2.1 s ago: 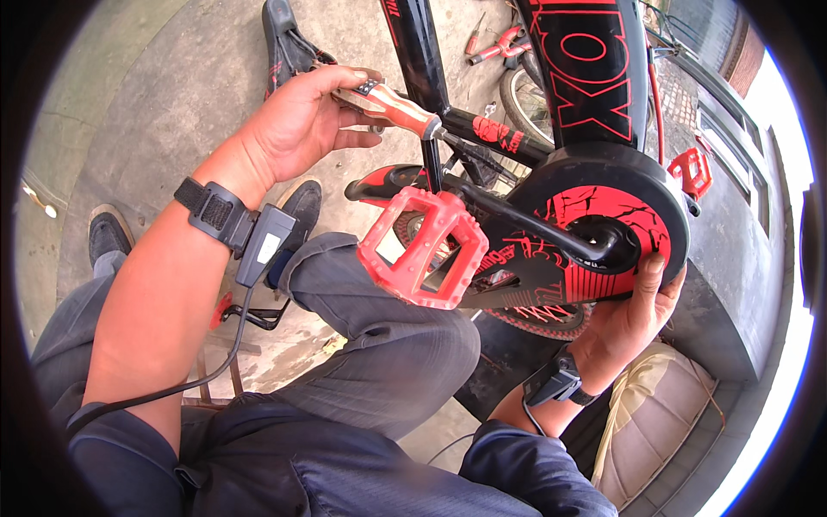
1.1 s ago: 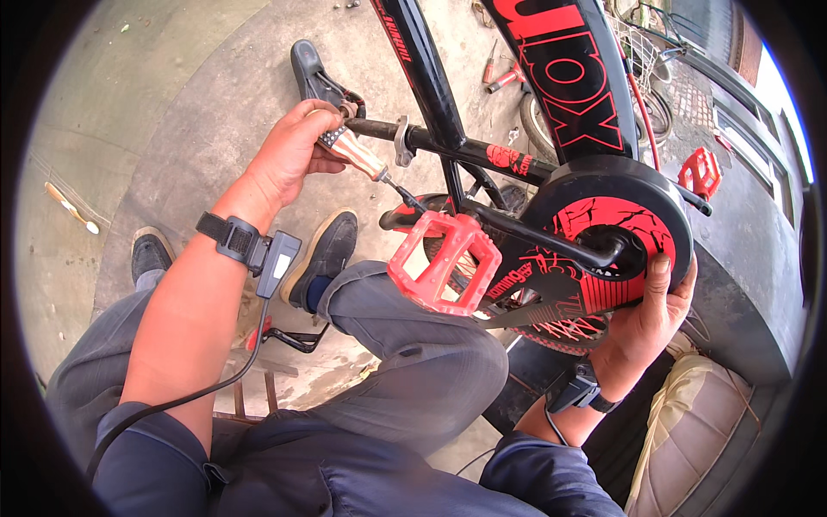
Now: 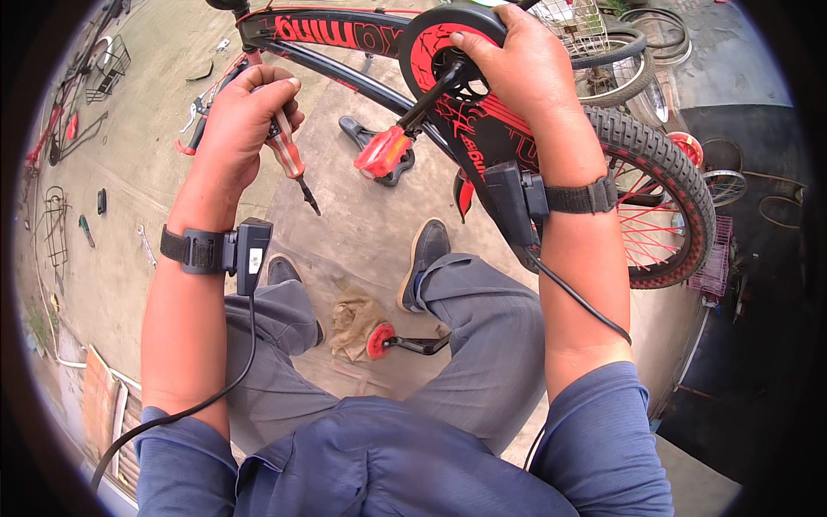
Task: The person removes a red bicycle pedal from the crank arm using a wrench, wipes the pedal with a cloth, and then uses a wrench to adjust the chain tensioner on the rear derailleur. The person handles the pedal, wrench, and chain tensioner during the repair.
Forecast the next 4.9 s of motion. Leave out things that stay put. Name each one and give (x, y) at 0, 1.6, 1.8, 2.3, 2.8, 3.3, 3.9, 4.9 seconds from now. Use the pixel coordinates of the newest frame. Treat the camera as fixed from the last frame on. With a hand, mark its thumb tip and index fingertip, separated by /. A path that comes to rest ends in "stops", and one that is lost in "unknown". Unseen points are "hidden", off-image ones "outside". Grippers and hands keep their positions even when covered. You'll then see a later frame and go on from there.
red and white handled screwdriver: (289, 158) (272, 208) (275, 207) (274, 204) (276, 203) (276, 201) (275, 197) (300, 198)
black and red chain guard: (476, 110) (433, 110) (412, 120) (415, 120) (426, 151) (411, 156) (407, 154) (455, 128)
left hand: (294, 82)/(295, 84) (273, 117)/(274, 115) (275, 116)/(274, 117) (274, 116)/(275, 116) (278, 115)/(279, 115) (278, 115)/(278, 114) (276, 112)/(274, 110) (319, 125)/(311, 114)
right hand: (460, 35)/(493, 28) (469, 130)/(491, 112) (440, 150)/(461, 132) (435, 151)/(452, 137) (441, 174)/(445, 143) (429, 166)/(425, 139) (424, 166)/(424, 141) (488, 127)/(503, 94)

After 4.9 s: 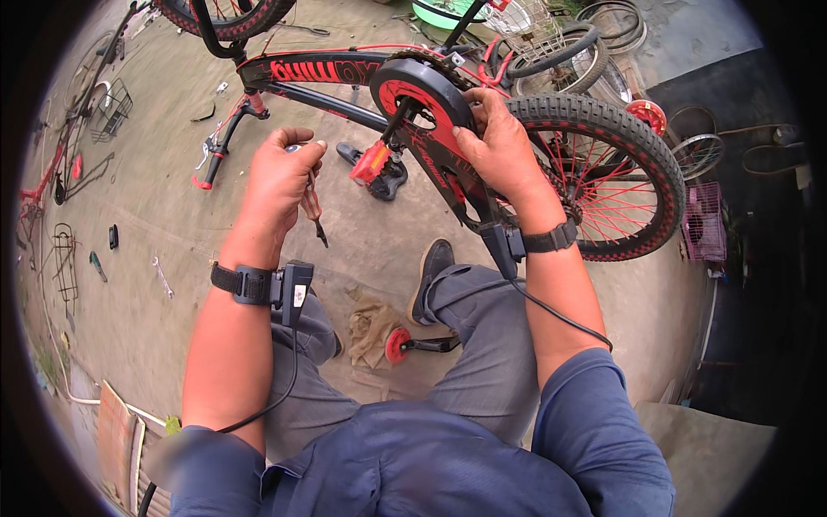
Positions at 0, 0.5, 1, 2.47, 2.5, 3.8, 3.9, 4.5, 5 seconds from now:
red and white handled screwdriver: (313, 207) (405, 240) (460, 240) (420, 222) (416, 222) (388, 297) (379, 298) (313, 287) (316, 289)
black and red chain guard: (437, 136) (434, 121) (427, 114) (469, 110) (469, 110) (472, 116) stops
left hand: (323, 144)/(314, 137) (442, 179)/(427, 163) (494, 172)/(495, 165) (446, 146)/(435, 131) (440, 144)/(429, 128) (179, 359)/(176, 354) (189, 358)/(183, 354) (190, 299)/(179, 297) (196, 302)/(191, 298)
right hand: (461, 128)/(469, 98) (456, 99)/(459, 65) (433, 78)/(430, 44) (487, 155)/(491, 131) (480, 173)/(478, 157) (393, 307)/(392, 289) (383, 307)/(384, 290) (319, 293)/(313, 282) (328, 292)/(317, 286)

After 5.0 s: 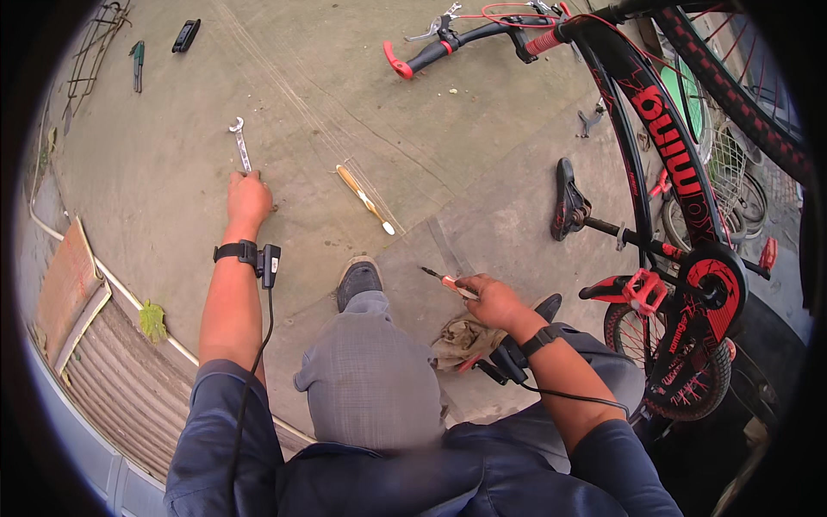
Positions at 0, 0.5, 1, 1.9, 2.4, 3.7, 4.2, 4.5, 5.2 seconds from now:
red and white handled screwdriver: (454, 284) (441, 286) (450, 305) stops
silver open-end wrench: (243, 149) (264, 193) (263, 193) (531, 170) (647, 241) (621, 240) (617, 248) (613, 250) (609, 300)
red bicycle pedal: (645, 291) (645, 291) (645, 291) (645, 291) (635, 282) (633, 289) (636, 301) (637, 305) (626, 284)
left hand: (263, 186)/(256, 174) (281, 202)/(279, 194) (275, 206)/(276, 189) (523, 167)/(513, 166) (634, 233)/(632, 221) (605, 237)/(606, 226) (603, 245)/(601, 236) (600, 248)/(600, 237) (593, 294)/(581, 299)
right hand: (471, 302)/(457, 283) (461, 310)/(451, 288) (476, 316)/(473, 297) (621, 295)/(597, 285) (633, 266)/(622, 250) (633, 277)/(624, 257) (636, 291)/(626, 268) (637, 295)/(628, 273) (627, 274)/(616, 254)

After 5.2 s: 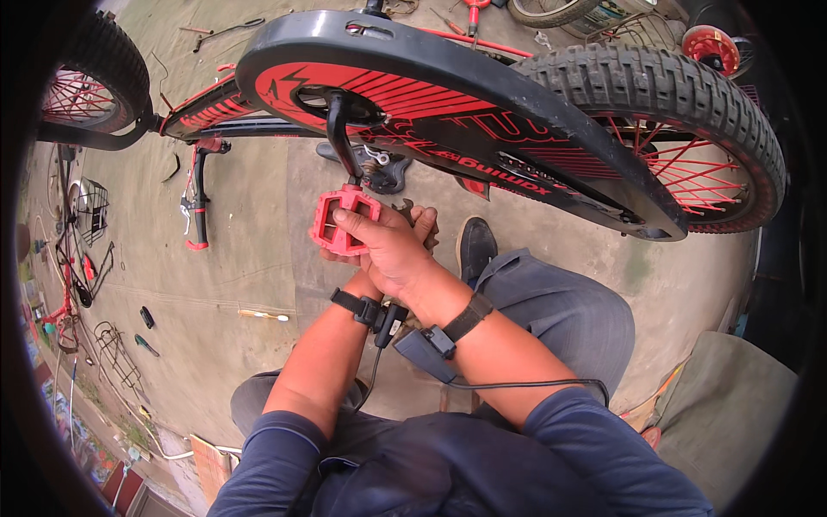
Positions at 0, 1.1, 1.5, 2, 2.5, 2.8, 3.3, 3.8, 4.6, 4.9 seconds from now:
silver open-end wrench: (413, 222) (238, 227) (265, 187) (292, 183) (340, 195) (323, 175) (307, 175) (274, 168) (296, 166) (302, 176)
red bicycle pedal: (345, 222) (347, 210) (346, 212) (345, 212) (362, 207) (354, 211) (344, 213) stops
left hand: (433, 216)/(430, 231) (248, 221)/(242, 200) (252, 180)/(267, 179) (288, 172)/(301, 174) (357, 187)/(351, 190) (341, 170)/(340, 171) (286, 164)/(303, 175) (251, 154)/(267, 166) (299, 154)/(300, 165) (274, 165)/(290, 177)

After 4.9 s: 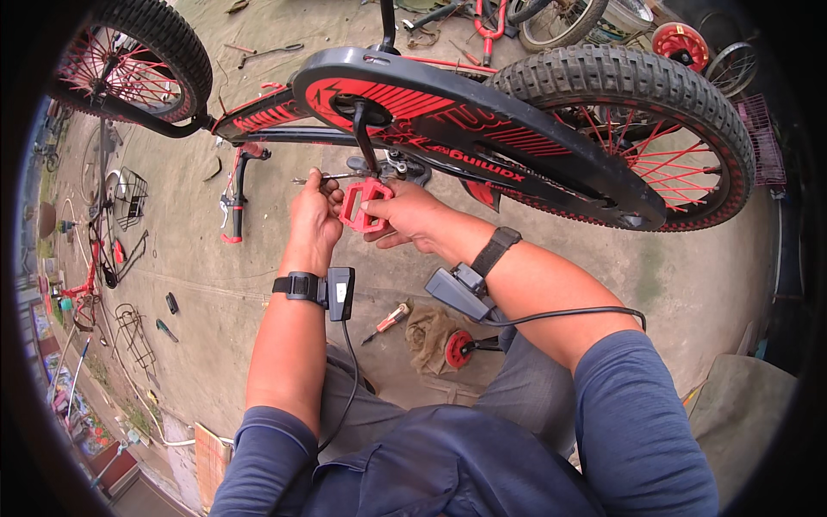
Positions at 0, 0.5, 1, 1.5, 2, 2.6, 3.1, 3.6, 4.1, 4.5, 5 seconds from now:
silver open-end wrench: (333, 177) (332, 157) (330, 171) (322, 161) (326, 166) (340, 179) (324, 160) (335, 175) (325, 159) (329, 163) (312, 166)
left hand: (310, 166)/(323, 177) (338, 150)/(332, 153) (314, 157)/(326, 170) (307, 147)/(314, 159) (317, 152)/(327, 166) (324, 172)/(340, 178) (319, 147)/(322, 158) (312, 161)/(328, 176) (321, 147)/(324, 160) (327, 151)/(328, 162) (289, 151)/(303, 164)

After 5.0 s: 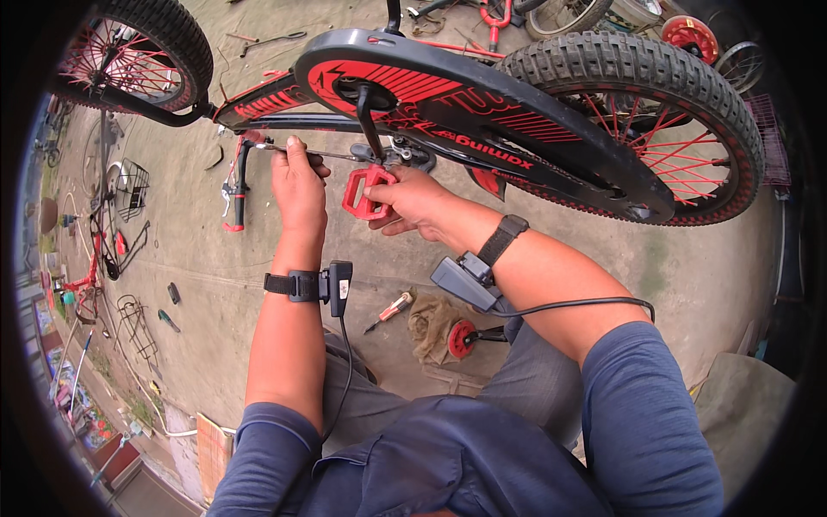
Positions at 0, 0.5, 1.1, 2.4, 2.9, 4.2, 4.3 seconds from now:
silver open-end wrench: (314, 153) (349, 148) (322, 149) (325, 148) (334, 161) (318, 152) (318, 153)
left hand: (291, 137)/(305, 150) (359, 145)/(347, 147) (313, 134)/(319, 147) (318, 133)/(322, 141) (314, 147)/(327, 157) (302, 138)/(311, 145) (301, 138)/(310, 145)
right hand: (366, 191)/(365, 192) (364, 190)/(363, 194) (362, 190)/(364, 189) (361, 189)/(362, 190) (361, 190)/(362, 190) (379, 165)/(367, 175) (383, 163)/(369, 173)

